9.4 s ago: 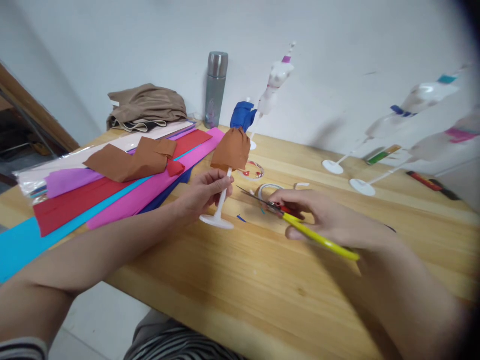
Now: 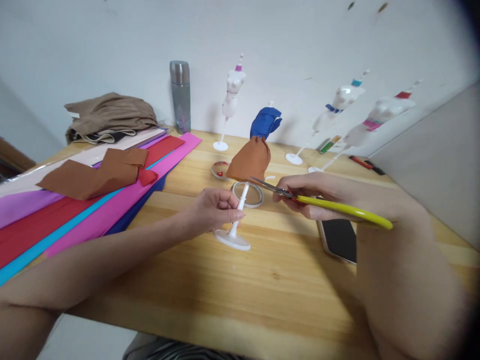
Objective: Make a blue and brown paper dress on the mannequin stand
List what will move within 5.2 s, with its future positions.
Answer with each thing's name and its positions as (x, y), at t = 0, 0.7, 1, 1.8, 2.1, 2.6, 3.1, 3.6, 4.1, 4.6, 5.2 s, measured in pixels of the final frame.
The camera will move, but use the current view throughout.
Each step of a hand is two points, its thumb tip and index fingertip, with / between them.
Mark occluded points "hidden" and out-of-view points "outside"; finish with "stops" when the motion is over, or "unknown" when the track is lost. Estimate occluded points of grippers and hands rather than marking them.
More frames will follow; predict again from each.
left hand: (246, 215)/(236, 216) (251, 219)/(237, 217) (251, 219)/(238, 219) (253, 223)/(238, 221) (253, 224)/(237, 222) (252, 224)/(236, 221) (252, 223)/(235, 221) stops
right hand: (292, 211)/(294, 209) (293, 216)/(289, 209) (298, 217)/(290, 210) (293, 219)/(284, 210) (291, 218)/(278, 208) (290, 218)/(286, 210) (294, 220)/(286, 209) (294, 218)/(280, 209) (288, 216)/(279, 208) stops

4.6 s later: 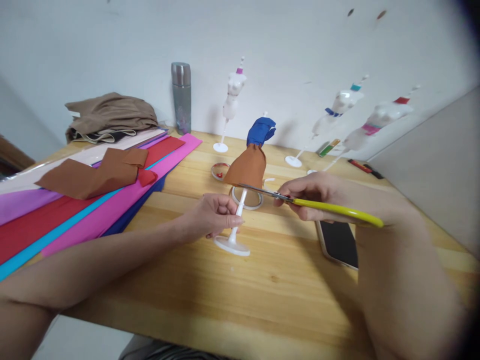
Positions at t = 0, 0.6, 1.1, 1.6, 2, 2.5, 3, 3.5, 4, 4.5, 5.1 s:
mannequin stand with blue and brown paper dress: (249, 164) (249, 164) (247, 164) (217, 138) (217, 136) (234, 154) (236, 158) (243, 159) (288, 148) (281, 155) (245, 75)
scissors with yellow and red handles: (297, 202) (294, 203) (291, 203) (278, 207) (238, 231) (233, 225) (243, 228) stops
left hand: (248, 223)/(233, 221) (248, 224)/(233, 220) (246, 222)/(233, 219) (229, 192)/(216, 191) (216, 185)/(207, 185) (220, 195)/(210, 197) (223, 198)/(215, 196) (230, 203)/(220, 198) (236, 180)/(231, 186) (253, 199)/(248, 207) (208, 144)/(207, 152)
right hand: (288, 218)/(280, 211) (285, 218)/(278, 212) (285, 221)/(275, 213) (270, 224)/(275, 215) (250, 234)/(246, 234) (239, 224)/(235, 220) (251, 150)/(237, 141) (263, 129)/(249, 128) (332, 117)/(301, 118) (328, 116)/(286, 116) (234, 197)/(239, 200)

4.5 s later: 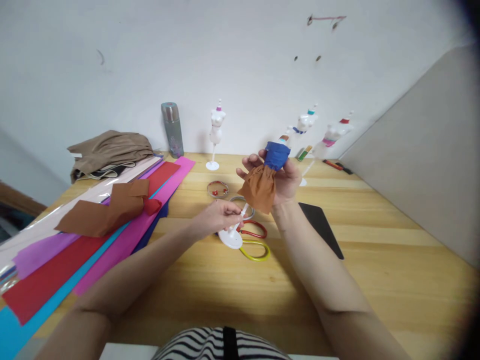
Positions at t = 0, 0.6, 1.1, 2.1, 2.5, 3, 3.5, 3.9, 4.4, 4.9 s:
mannequin stand with blue and brown paper dress: (263, 181) (226, 131) (238, 195) (229, 228) (229, 235) (226, 232) (227, 247) (230, 249) (231, 225) (222, 224)
left hand: (247, 218)/(244, 224) (206, 181)/(205, 185) (198, 198)/(191, 206) (193, 223)/(203, 223) (193, 230)/(197, 230) (193, 222)/(193, 225) (203, 217)/(194, 220) (191, 238)/(190, 243) (197, 215)/(197, 221) (204, 196)/(212, 197)
right hand: (287, 157)/(261, 153) (233, 213)/(237, 214) (246, 183)/(245, 184) (239, 233)/(238, 226) (241, 240)/(239, 235) (241, 236)/(240, 236) (233, 228)/(232, 233) (233, 225)/(235, 229) (236, 219)/(236, 222) (234, 234)/(224, 233)

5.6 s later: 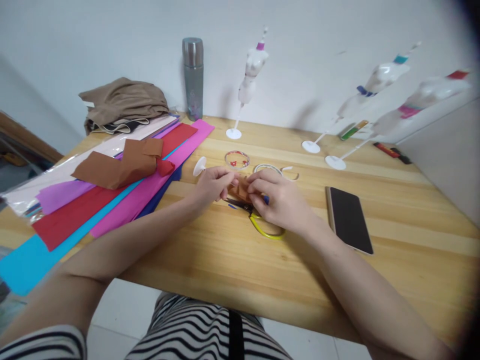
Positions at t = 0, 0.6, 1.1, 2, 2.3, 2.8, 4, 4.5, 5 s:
mannequin stand with blue and brown paper dress: (240, 190) (246, 207) stops
left hand: (234, 175)/(238, 181) (244, 172)/(243, 180) (264, 184)/(255, 182) (259, 180)/(256, 160) (259, 174)/(255, 165) (264, 176)/(260, 168) (252, 184)/(253, 191) (249, 185)/(255, 188) (249, 181)/(260, 183)
right hand: (253, 192)/(249, 201) (251, 197)/(251, 198) (249, 188)/(245, 186) (254, 185)/(253, 190) (260, 179)/(264, 183) (268, 179)/(266, 188) (274, 174)/(269, 186) (260, 183)/(251, 195) (266, 185)/(244, 179)

